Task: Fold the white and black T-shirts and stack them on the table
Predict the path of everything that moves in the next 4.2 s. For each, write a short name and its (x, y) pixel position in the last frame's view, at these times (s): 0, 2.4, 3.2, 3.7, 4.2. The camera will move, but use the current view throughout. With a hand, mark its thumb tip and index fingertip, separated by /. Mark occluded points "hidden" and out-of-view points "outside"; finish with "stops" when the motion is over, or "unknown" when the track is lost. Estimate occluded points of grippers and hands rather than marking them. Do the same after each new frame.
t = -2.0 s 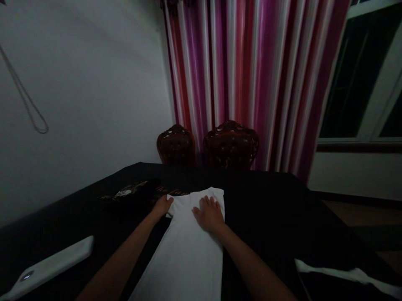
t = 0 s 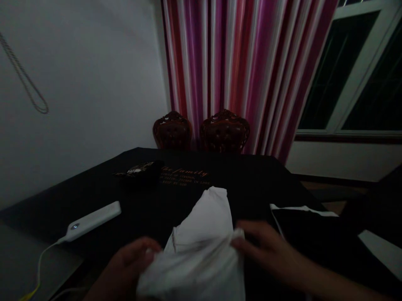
white T-shirt: (198, 251) hidden hidden (341, 261) (350, 262)
black T-shirt with graphic print: (139, 173) (137, 172) (187, 195) (208, 204) (212, 210)
left hand: (156, 249)/(159, 254) (161, 176)/(157, 170) (186, 206)/(190, 207) (236, 233)/(236, 228) (225, 224)/(220, 231)

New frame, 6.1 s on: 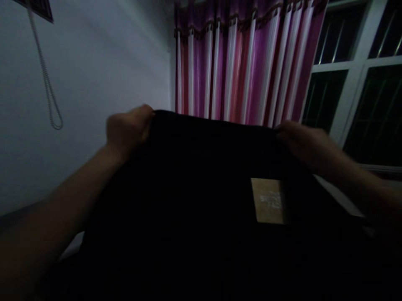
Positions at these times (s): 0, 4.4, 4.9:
black T-shirt with graphic print: (207, 209) (184, 242) (179, 234)
right hand: (276, 137)/(271, 136) (168, 182)/(169, 182) (171, 197)/(170, 192)

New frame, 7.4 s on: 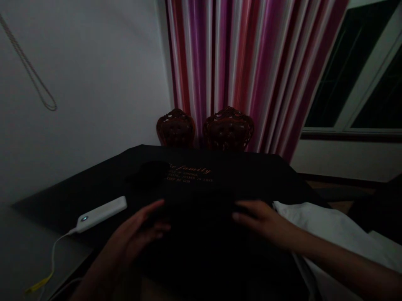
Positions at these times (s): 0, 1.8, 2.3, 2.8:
black T-shirt with graphic print: (198, 238) hidden (290, 194) (290, 194)
black T-shirt with small logo: (149, 174) (149, 174) (148, 174) (201, 218)
left hand: (143, 215)/(159, 204) (240, 217)/(232, 207) (176, 173)/(172, 169) (175, 226)/(190, 217)

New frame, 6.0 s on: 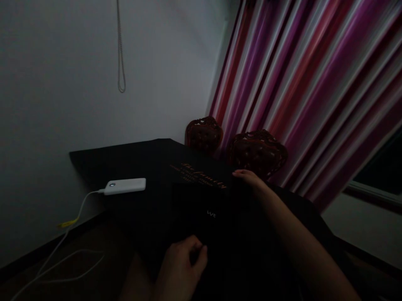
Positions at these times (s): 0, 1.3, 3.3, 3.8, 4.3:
black T-shirt with small logo: (210, 222) (188, 222) (201, 239) (200, 248) (287, 274)
left hand: (203, 248)/(203, 262) (181, 188)/(178, 183) unknown
right hand: (232, 174)/(233, 175) (211, 186)/(209, 180) outside (227, 241)/(237, 257) (343, 266)/(340, 255)

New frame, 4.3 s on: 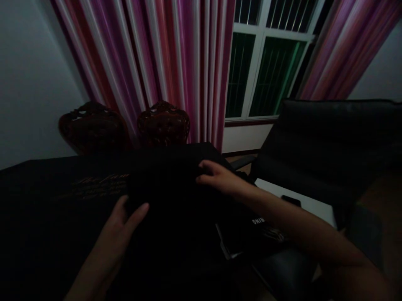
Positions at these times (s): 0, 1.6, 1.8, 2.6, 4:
white T-shirt: hidden hidden (76, 181) (47, 207) (47, 207)
black T-shirt with graphic print: (245, 224) hidden (56, 155) (41, 216) (41, 216)
black T-shirt with small logo: (173, 213) hidden (102, 132) hidden hidden
white T-shirt: hidden hidden hidden (66, 184) (184, 208)
folded black T-shirt: hidden hidden (85, 166) (59, 194) (59, 194)
left hand: (148, 202)/(142, 194) (155, 211)/(155, 204) (156, 211)/(156, 203) (151, 204)/(149, 197) (163, 202)/(168, 210)

